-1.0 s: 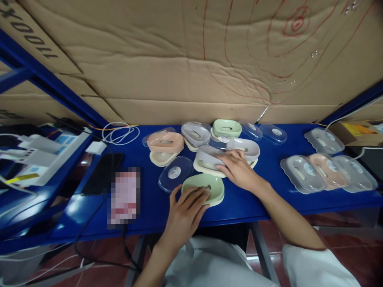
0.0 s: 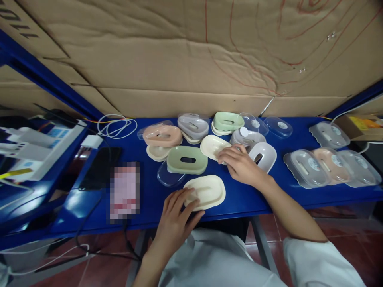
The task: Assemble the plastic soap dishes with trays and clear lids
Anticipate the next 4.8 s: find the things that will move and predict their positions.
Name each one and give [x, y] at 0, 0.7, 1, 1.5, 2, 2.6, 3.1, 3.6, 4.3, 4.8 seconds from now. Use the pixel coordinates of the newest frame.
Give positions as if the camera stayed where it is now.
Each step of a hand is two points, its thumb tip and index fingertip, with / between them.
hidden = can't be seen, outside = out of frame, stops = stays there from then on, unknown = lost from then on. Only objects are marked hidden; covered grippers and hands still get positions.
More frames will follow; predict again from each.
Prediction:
green slotted soap tray: [187, 159] [195, 167] [195, 182] [196, 188] [200, 188] [196, 189] [196, 185] [198, 182] [211, 171] [298, 121]
clear lid with sticker: [169, 173] [169, 173] [169, 173] [169, 173] [172, 166] [196, 183] [196, 183] [198, 179] [214, 168] [299, 119]
cream soap dish base: [205, 192] [198, 192] [194, 201] hidden hidden hidden hidden hidden [203, 187] hidden
left hand: [199, 208]/[200, 203] [192, 205]/[192, 191] [192, 202]/[188, 185] [192, 205]/[193, 199] [175, 181]/[171, 165] [193, 206]/[195, 191] [191, 204]/[193, 193] [192, 199]/[191, 183] [193, 205]/[183, 183] [206, 204]/[212, 190]
right hand: [230, 161]/[217, 164] [208, 178]/[205, 171] [204, 199]/[202, 194] [201, 205]/[199, 201] [206, 195]/[200, 185] [205, 206]/[190, 186] [203, 205]/[190, 186] [203, 200]/[192, 181] [219, 194]/[211, 172] [294, 124]/[302, 116]

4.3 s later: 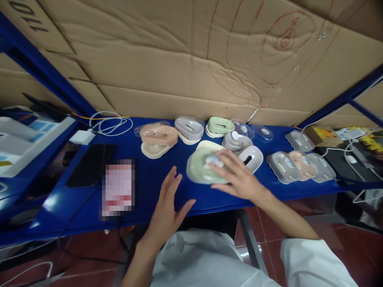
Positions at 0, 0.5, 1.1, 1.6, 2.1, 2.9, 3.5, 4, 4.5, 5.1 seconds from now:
green slotted soap tray: [206, 167] [277, 128] [277, 132] stops
clear lid with sticker: [209, 163] [278, 126] [278, 131] stops
lilac slotted soap tray: [251, 159] [251, 159] [248, 161] [193, 174] [192, 169] [185, 160] [185, 160] [182, 162] stops
lilac slotted soap tray: [283, 167] [283, 167] [283, 167] [280, 163] [258, 154] [251, 147] stops
clear lid with sticker: [285, 165] [285, 165] [285, 165] [282, 161] [259, 149] hidden hidden hidden hidden hidden
peach slotted soap tray: [302, 165] [302, 165] [302, 165] [302, 165] [302, 165] [302, 165] [277, 159] [278, 134] [218, 106] [218, 106]
clear lid with sticker: [305, 162] [305, 162] [305, 162] [305, 162] [305, 162] [282, 134] [234, 116] stops
lilac slotted soap tray: [321, 168] [321, 168] [321, 168] [321, 168] [321, 168] [321, 168] [321, 168] [321, 168] [316, 164] [281, 150]
clear lid with sticker: [323, 165] [323, 165] [323, 165] [323, 165] [323, 165] [323, 165] [323, 165] [323, 165] [318, 162] [283, 147]
left hand: [191, 197]/[183, 175] [202, 196]/[208, 183] [198, 197]/[205, 184] [184, 193]/[192, 181] [194, 183]/[199, 177] [187, 175]/[196, 168] [189, 175]/[198, 169] stops
right hand: [214, 185]/[208, 164] [274, 130]/[280, 124] [248, 184]/[242, 170] [271, 166]/[283, 156] [259, 143]/[258, 138] [284, 149]/[286, 143] [270, 167]/[271, 160] [290, 143]/[282, 145] [299, 157]/[313, 153] [280, 143]/[284, 135]

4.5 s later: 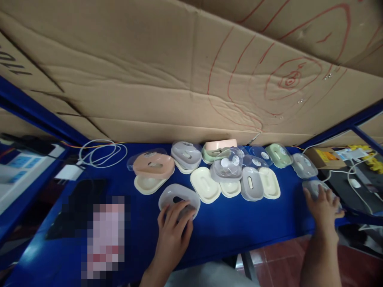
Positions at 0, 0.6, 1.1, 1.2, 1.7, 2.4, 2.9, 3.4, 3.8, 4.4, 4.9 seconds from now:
green slotted soap tray: [279, 155] [279, 155] [279, 155] [279, 155] [279, 155] [277, 155] [276, 152] [254, 147] [254, 146] [252, 141] [241, 145]
cream soap dish base: hidden hidden hidden hidden hidden hidden hidden hidden [256, 162] [252, 157] [254, 152]
lilac slotted soap tray: [320, 195] [284, 185] [296, 189] [297, 190] [241, 157] stops
clear lid with sticker: [322, 193] [287, 178] [255, 163] [255, 163] [255, 163] hidden hidden hidden hidden hidden hidden
right hand: [303, 187]/[317, 182] [284, 178]/[288, 167] [288, 191]/[291, 186] [292, 190]/[294, 186] [283, 161]/[283, 152] [279, 161]/[281, 149] [283, 157]/[279, 155] [260, 157]/[260, 148] [261, 146]/[260, 149] [259, 148]/[256, 146] [294, 159]/[303, 157]

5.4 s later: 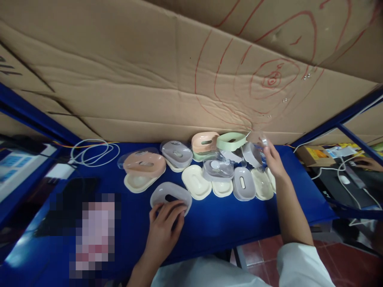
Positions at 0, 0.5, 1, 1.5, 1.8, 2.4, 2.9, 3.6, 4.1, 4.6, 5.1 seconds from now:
lilac slotted soap tray: [171, 199] [171, 198] [171, 199] [172, 199] [173, 202] [159, 223] [188, 199] [185, 204] [187, 206] [185, 215] [190, 215]
cream soap dish base: [197, 182] [197, 182] [197, 182] [197, 182] [197, 182] [190, 199] [193, 183] [191, 205] [189, 224] hidden hidden
clear lid with sticker: [263, 146] [275, 155] stops
left hand: [181, 212]/[187, 209] [180, 211]/[187, 209] [181, 211]/[187, 209] [183, 215]/[190, 209] [168, 227]/[176, 216] [158, 249]/[165, 240] [182, 223]/[191, 210] [171, 241]/[181, 218] [171, 231]/[178, 220] [175, 235]/[177, 229] [182, 234]/[183, 228]
right hand: [261, 149]/[262, 137] [254, 164]/[253, 154] [252, 156]/[254, 148] [262, 155]/[262, 144] [266, 156]/[269, 147] [196, 221]/[189, 212] [204, 218]/[197, 199] [193, 231]/[186, 216] [202, 225]/[195, 214] [204, 224]/[197, 210] [217, 179]/[224, 166]

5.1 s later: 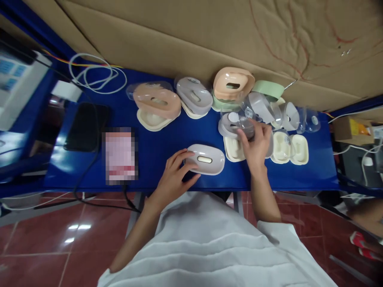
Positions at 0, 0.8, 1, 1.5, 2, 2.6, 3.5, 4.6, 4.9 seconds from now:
lilac slotted soap tray: [205, 159] [203, 153] [205, 152] [200, 166] [200, 166] [200, 164] [179, 158] [165, 117] [165, 117]
clear lid with sticker: [234, 119] [234, 119] [234, 119] [234, 119] [234, 119] [234, 119] [213, 149] [187, 142] [187, 142]
lilac slotted soap tray: [236, 126] [222, 125] [222, 125] [222, 125] [222, 125] [222, 125] [222, 125] [222, 125] [232, 136]
cream soap dish base: [234, 148] [234, 148] [234, 148] [234, 148] [234, 148] [234, 148] [234, 148] [223, 150] [215, 169]
clear lid with sticker: [247, 121] [208, 146] [220, 146] [203, 163] [202, 166] [202, 164] [181, 158] [165, 114] [165, 114]
left hand: [197, 173]/[197, 169] [198, 169]/[196, 144] [198, 169]/[202, 154] [194, 182]/[190, 160] [192, 182]/[193, 173] [193, 181]/[194, 171] [175, 175]/[172, 167] [203, 169]/[215, 164] [203, 181]/[211, 179]
right hand: [239, 132]/[249, 120] [212, 166]/[220, 147] [224, 163]/[233, 146] [213, 186]/[215, 165] [212, 181]/[202, 177] [211, 181]/[205, 171] [228, 161]/[222, 156] [237, 164]/[235, 149] [235, 154]/[232, 144]

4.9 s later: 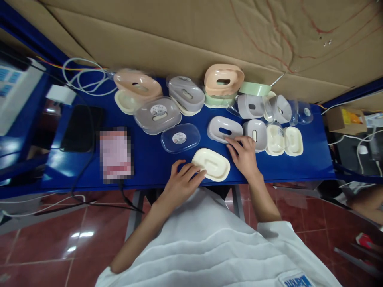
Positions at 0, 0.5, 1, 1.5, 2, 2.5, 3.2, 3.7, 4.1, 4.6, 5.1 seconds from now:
clear lid with sticker: [180, 138] [180, 138] [178, 138] [193, 156] [178, 151] [155, 144] stops
lilac slotted soap tray: [225, 130] [210, 158] [184, 167] [193, 159] [179, 154] [156, 147] stops
lilac slotted soap tray: [186, 93] [186, 93] [186, 93] [186, 93] [186, 93] [203, 117] [208, 151] [206, 163] [200, 163] stops
cream soap dish base: [187, 112] [187, 112] [187, 112] [187, 112] [187, 112] [195, 128] [205, 174] hidden hidden hidden hidden
clear lid with sticker: [186, 84] [186, 84] [186, 84] [186, 84] [186, 84] [186, 84] [186, 84] [186, 84] [186, 84] [204, 129] [216, 147]
left hand: [198, 176]/[206, 173] [199, 174]/[206, 167] [175, 183]/[179, 177] [185, 173]/[188, 159] [173, 169]/[175, 152] [182, 174]/[190, 163] [197, 180]/[203, 169] [195, 177]/[203, 173] [192, 178]/[198, 174] [191, 178]/[195, 175] [192, 178]/[195, 167]
right hand: [229, 148]/[225, 139] [217, 176]/[206, 173] [199, 148]/[187, 137] [211, 170]/[200, 161] [198, 161]/[185, 151] [203, 137]/[202, 126] [222, 170]/[214, 160] [216, 183]/[208, 175] [202, 122]/[192, 108] [212, 143]/[209, 133] [224, 163]/[220, 148]

